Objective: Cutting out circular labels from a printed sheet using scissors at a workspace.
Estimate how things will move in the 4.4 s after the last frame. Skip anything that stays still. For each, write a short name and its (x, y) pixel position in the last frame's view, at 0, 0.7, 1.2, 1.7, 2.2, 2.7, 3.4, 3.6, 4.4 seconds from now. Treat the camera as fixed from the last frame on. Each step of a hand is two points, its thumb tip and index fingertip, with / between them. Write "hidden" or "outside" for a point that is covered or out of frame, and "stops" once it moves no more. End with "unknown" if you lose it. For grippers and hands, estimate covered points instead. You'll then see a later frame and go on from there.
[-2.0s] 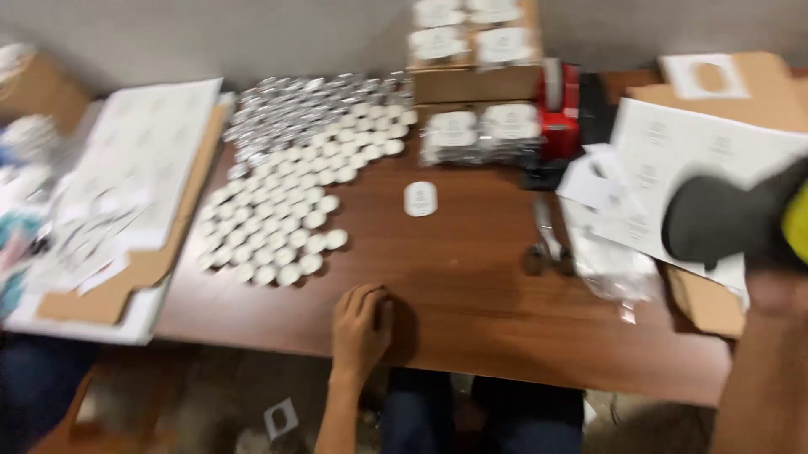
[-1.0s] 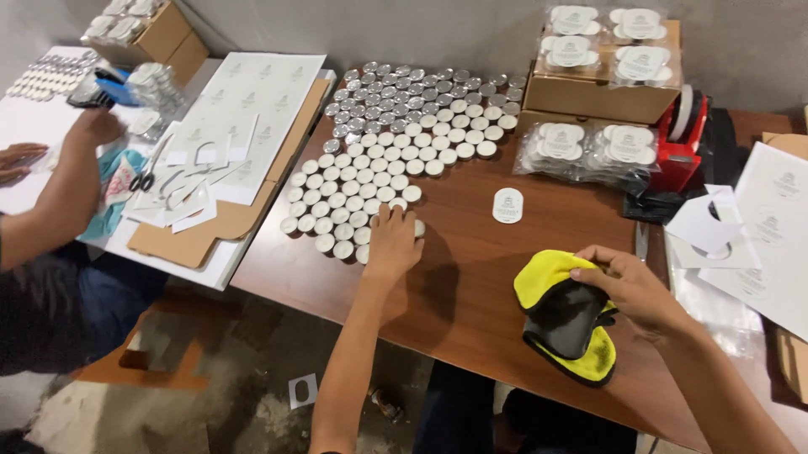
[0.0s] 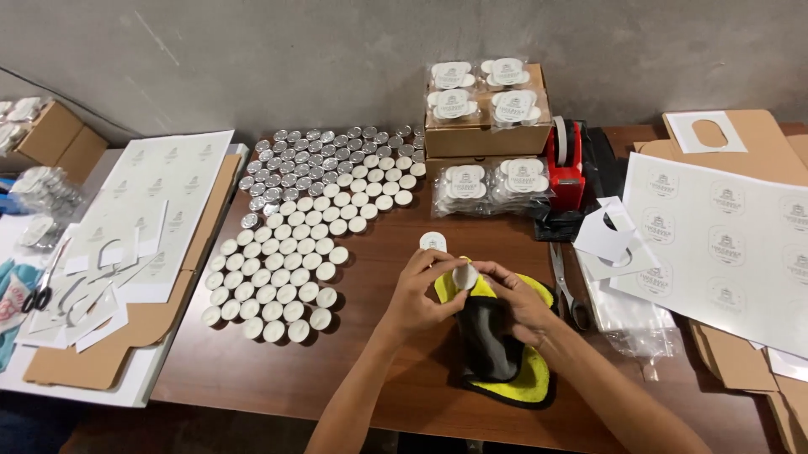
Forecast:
yellow and grey cloth: (500, 334) (495, 336) (496, 335) (497, 335) (499, 334) (500, 334) (514, 341) (518, 344) (486, 334)
white tealight candle: (465, 276) (463, 291) (464, 290) (462, 291) (466, 289) (444, 268) (470, 240) stops
left hand: (467, 290)/(467, 260) (470, 303)/(463, 278) (467, 301)/(461, 278) (463, 303)/(459, 278) (467, 300)/(463, 277) (448, 279)/(440, 257) (477, 249)/(465, 233) (478, 256)/(460, 235) (343, 262)/(332, 261)
right hand: (481, 282)/(471, 269) (481, 281)/(475, 272) (481, 292)/(465, 276) (482, 291)/(468, 279) (478, 285)/(479, 287) (492, 300)/(483, 291) (533, 315)/(534, 323) (537, 304)/(541, 320) (509, 332)/(508, 312)

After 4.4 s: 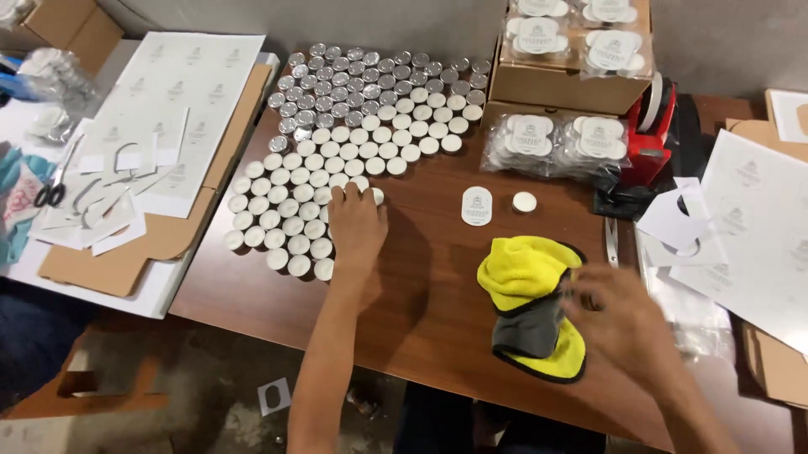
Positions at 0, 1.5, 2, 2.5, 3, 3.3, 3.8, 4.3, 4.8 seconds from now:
yellow and grey cloth: (533, 306) (545, 309) (546, 313) (545, 315) (550, 313) (567, 318) (558, 320) (552, 319) (554, 315)
white tealight candle: (375, 195) (506, 247) (518, 270) (516, 269) (515, 268) (496, 233) (523, 212) stops
left hand: (380, 206)/(368, 202) (512, 270)/(510, 221) (515, 283)/(522, 258) (518, 282)/(518, 262) (517, 283)/(514, 264) (500, 248)/(496, 212) (532, 226)/(525, 191) (453, 155)/(434, 149) (469, 160)/(455, 151)
right hand: (562, 308)/(562, 287) (533, 261)/(522, 247) (532, 282)/(520, 254) (530, 284)/(516, 271) (531, 285)/(518, 286) (588, 306)/(590, 311) (582, 295)/(583, 297) (579, 281)/(570, 281) (572, 286)/(569, 290)

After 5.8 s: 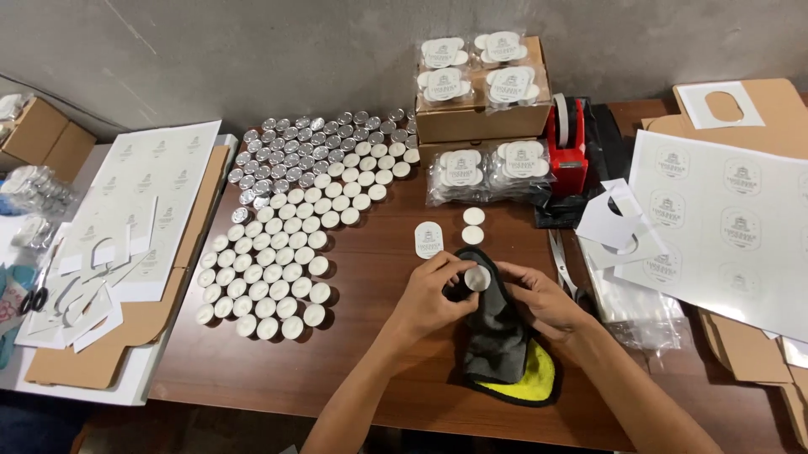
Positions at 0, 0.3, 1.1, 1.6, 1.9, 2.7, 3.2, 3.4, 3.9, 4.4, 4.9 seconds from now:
white tealight candle: (476, 279) (473, 281) (474, 285) (467, 248) (499, 216) stops
white tealight candle: (400, 169) (400, 169) (400, 169) (400, 169) (400, 169) (400, 169) (403, 171) (405, 175) (424, 200) (476, 283) (474, 286)
left hand: (480, 295)/(476, 265) (473, 295)/(472, 266) (474, 300)/(474, 272) (470, 264)/(464, 240) (497, 225)/(494, 208) (409, 182)/(395, 174) (406, 176)/(396, 166) (413, 186)/(396, 161) (438, 217)/(423, 198) (482, 298)/(479, 269) (480, 301)/(476, 272)
right hand: (495, 281)/(476, 269) (496, 284)/(485, 285) (499, 288)/(484, 288) (491, 281)/(486, 291) (489, 287)/(488, 293) (491, 286)/(488, 299) (488, 288)/(495, 301) (488, 288)/(488, 299) (494, 285)/(483, 291) (493, 283)/(478, 270) (491, 286)/(476, 288)

